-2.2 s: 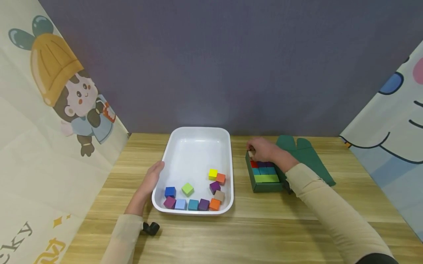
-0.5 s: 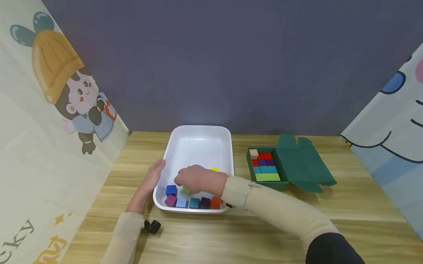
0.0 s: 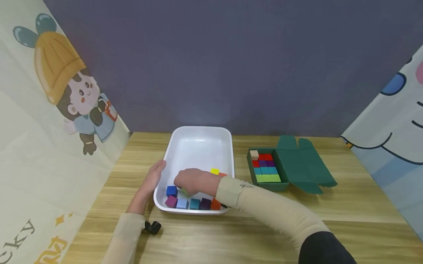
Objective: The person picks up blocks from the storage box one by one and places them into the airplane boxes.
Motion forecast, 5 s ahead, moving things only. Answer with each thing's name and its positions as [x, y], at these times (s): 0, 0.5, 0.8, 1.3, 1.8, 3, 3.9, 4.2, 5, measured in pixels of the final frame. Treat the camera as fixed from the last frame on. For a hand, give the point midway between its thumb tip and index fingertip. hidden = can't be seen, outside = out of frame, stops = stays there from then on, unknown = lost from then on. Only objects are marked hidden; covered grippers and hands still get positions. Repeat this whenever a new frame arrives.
light green cube: [185, 191] [197, 179] [232, 164] [263, 150] [262, 151] hidden [262, 154] stops
right hand: [184, 194] [199, 182] [233, 168] [264, 151] [265, 151] [249, 160] [219, 206] [216, 207] [225, 189]

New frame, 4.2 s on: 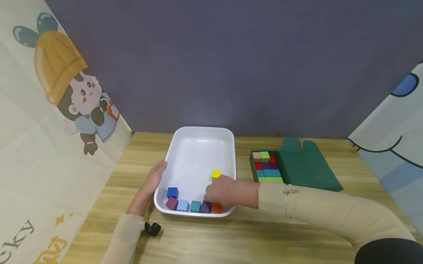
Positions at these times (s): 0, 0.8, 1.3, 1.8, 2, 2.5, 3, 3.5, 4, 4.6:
tan wooden cube: hidden hidden hidden [272, 147] [272, 152] stops
right hand: [217, 210] [227, 192] [259, 155] [275, 151] [276, 154] [277, 155] [274, 159] [253, 165] [211, 197] [172, 210]

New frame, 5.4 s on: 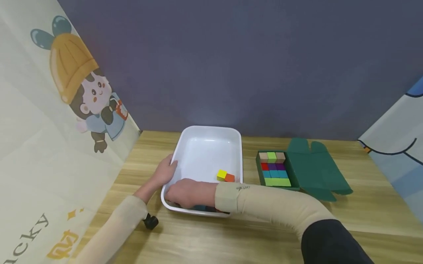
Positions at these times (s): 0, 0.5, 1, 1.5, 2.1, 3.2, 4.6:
magenta cube: hidden [197, 197] [260, 163] [265, 161] stops
dark purple cube: [212, 206] [212, 206] [212, 206] [212, 206] [212, 206] [211, 208] [241, 177]
right hand: [178, 204] [201, 202] [261, 170] [267, 164] [266, 166] [214, 211] [243, 182]

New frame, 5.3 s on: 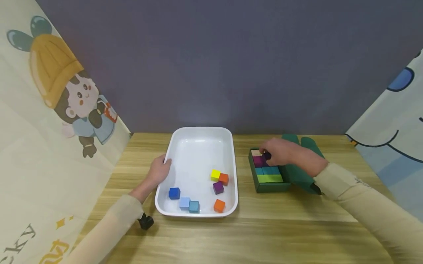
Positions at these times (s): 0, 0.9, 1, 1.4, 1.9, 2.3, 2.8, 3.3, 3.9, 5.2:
purple cube: [218, 188] [218, 188] [218, 188] [218, 188] [218, 188] [218, 189] [217, 184] [259, 162] [275, 156] hidden
right hand: [266, 160] [265, 163] [265, 163] [259, 166] [220, 189] [219, 191] [219, 188] [260, 165] [277, 158] [266, 169]

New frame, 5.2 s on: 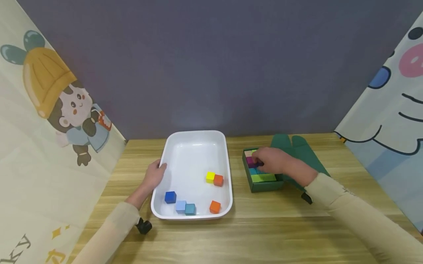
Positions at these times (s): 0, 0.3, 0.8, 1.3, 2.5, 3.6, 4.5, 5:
orange cube: [218, 180] [218, 180] [218, 181] [217, 182] [249, 163] [252, 165] stops
right hand: [259, 168] [234, 184] [213, 186] [217, 180] [252, 167] [254, 170] [234, 172] [204, 177]

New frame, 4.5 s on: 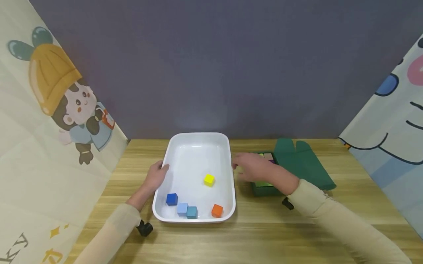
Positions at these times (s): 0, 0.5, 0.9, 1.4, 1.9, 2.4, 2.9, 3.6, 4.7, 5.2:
yellow cube: [210, 180] [210, 180] [207, 183] [207, 180] [243, 170] [263, 168] [266, 168] [264, 172] stops
right hand: [238, 175] [207, 179] [208, 182] [210, 181] [245, 174] [264, 171] [267, 170] [267, 174] [217, 216] [216, 215]

